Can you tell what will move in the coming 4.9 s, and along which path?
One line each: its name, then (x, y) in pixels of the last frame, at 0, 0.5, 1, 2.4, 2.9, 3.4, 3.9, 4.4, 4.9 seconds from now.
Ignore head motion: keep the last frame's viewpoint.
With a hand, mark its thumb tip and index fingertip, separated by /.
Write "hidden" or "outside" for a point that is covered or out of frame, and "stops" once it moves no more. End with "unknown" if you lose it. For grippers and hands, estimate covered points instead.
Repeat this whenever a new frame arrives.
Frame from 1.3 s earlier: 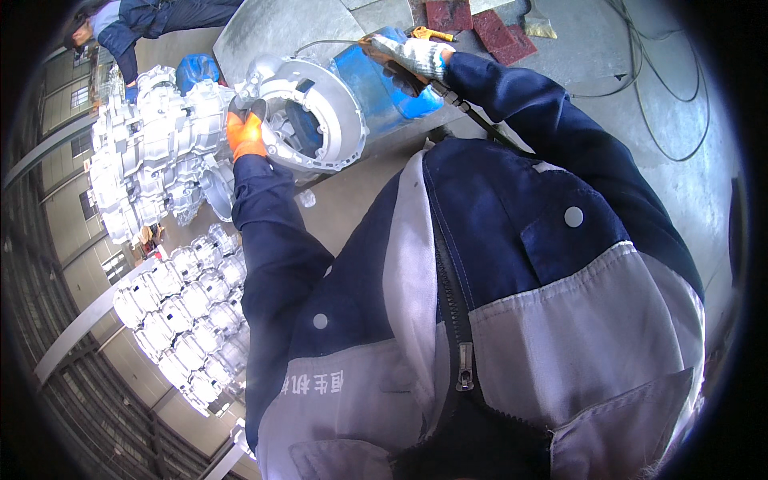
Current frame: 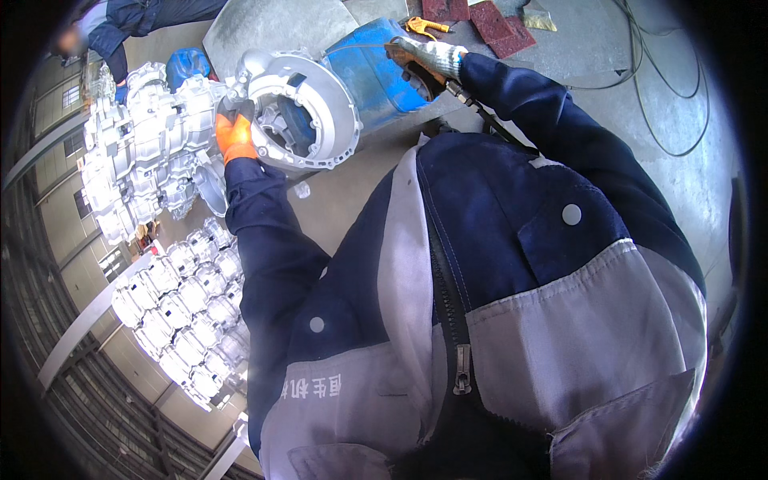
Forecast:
orange air blow gun with long nozzle: (415, 66) (435, 86) (447, 105) (459, 193) (387, 93) (426, 61) (420, 28) (438, 45) (432, 52)
left hand: (250, 104)/(234, 96) (247, 105)/(231, 96) (245, 102)/(233, 95) (210, 93)/(216, 95) (240, 95)/(236, 93) (250, 113)/(237, 103) (254, 118)/(240, 103) (251, 121)/(237, 103) (249, 122)/(236, 105)
right hand: (397, 37)/(399, 63) (411, 61)/(415, 84) (427, 82)/(442, 111) (465, 197)/(465, 207) (376, 94)/(392, 109) (404, 33)/(398, 61) (412, 3)/(394, 26) (419, 17)/(412, 26) (412, 23)/(409, 33)

